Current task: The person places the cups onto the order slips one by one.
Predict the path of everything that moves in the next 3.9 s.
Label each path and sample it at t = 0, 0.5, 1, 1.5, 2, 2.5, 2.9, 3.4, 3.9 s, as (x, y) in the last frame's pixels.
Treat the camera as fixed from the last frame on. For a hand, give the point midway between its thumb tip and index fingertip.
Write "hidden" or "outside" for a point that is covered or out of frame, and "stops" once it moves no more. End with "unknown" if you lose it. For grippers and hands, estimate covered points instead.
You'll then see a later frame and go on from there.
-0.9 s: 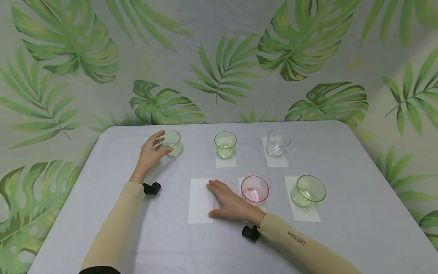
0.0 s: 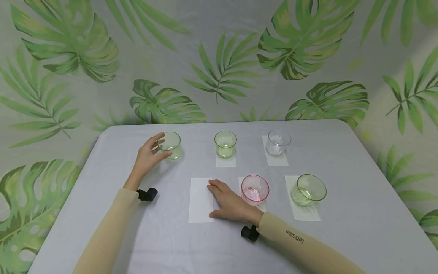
pale green transparent cup: (170, 145) (172, 149) (176, 156) (183, 165) (190, 175) (196, 186) (199, 190) stops
left hand: (171, 143) (173, 147) (176, 154) (184, 164) (191, 173) (197, 183) (200, 188) (201, 186) (196, 181)

